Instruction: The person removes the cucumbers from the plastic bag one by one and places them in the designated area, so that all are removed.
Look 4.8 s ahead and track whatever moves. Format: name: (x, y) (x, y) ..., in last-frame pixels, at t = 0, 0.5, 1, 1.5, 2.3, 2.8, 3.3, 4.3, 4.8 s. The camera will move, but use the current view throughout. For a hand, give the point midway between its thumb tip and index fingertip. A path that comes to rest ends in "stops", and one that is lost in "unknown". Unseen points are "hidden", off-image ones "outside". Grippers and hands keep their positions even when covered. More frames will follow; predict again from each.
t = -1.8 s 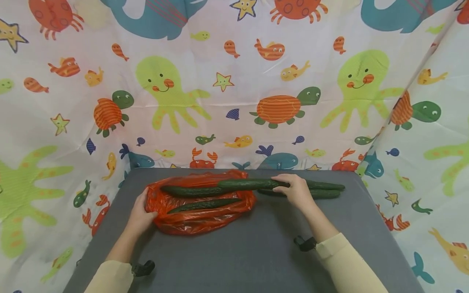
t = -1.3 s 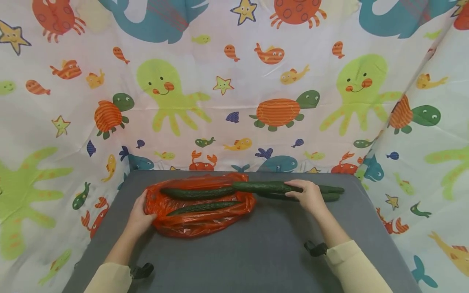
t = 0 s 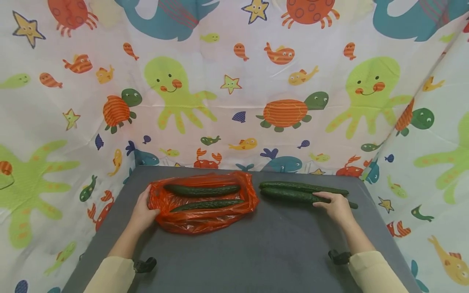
green cucumber: (309, 196) (308, 200) (307, 203) (307, 205) stops
right hand: (314, 198) (312, 201) (312, 203) (319, 205) (316, 195) (299, 181) (265, 177) (223, 186) (214, 205)

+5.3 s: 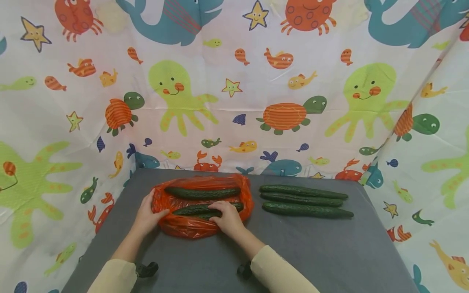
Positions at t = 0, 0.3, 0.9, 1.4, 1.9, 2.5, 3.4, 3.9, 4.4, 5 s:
green cucumber: hidden (208, 218) (204, 220) (206, 215) (204, 202) (198, 197) (222, 181) (243, 182) (271, 190) (301, 210)
right hand: (211, 211) (212, 216) (209, 219) (212, 212) (211, 200) (201, 195) (225, 180) (245, 180) (274, 189) (305, 208)

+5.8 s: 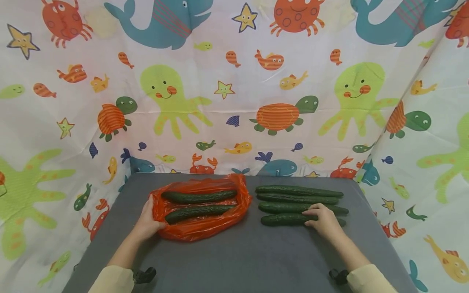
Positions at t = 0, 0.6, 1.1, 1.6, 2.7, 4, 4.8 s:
green cucumber: (199, 212) (199, 212) (199, 212) (199, 212) (198, 211) (188, 198) (229, 194)
right hand: (304, 217) (299, 211) (271, 197) (233, 192) (211, 206) (203, 192) (248, 192)

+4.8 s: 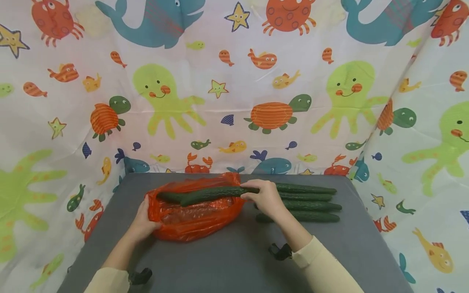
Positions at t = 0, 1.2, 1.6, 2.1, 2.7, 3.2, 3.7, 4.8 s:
green cucumber: (224, 192) (295, 225) (297, 226) (302, 227) stops
green cucumber: (176, 198) (176, 198) (176, 198) (176, 198) (176, 198) (191, 197) stops
right hand: (242, 190) (304, 223) (306, 225) (277, 205) (208, 187) (207, 196) (207, 195) (210, 194)

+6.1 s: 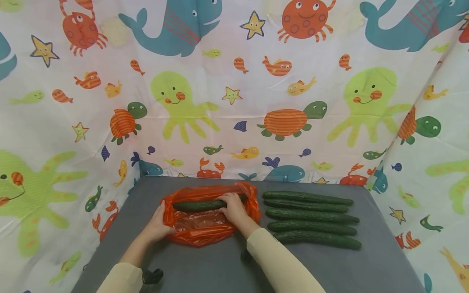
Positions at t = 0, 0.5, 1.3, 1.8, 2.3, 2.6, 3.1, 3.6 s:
green cucumber: (208, 205) (207, 202) (191, 206) (200, 211) (232, 217) (256, 222) (291, 238) (316, 249)
right hand: (220, 203) (221, 199) (203, 201) (216, 206) (248, 213) (271, 220) (307, 236) (328, 248)

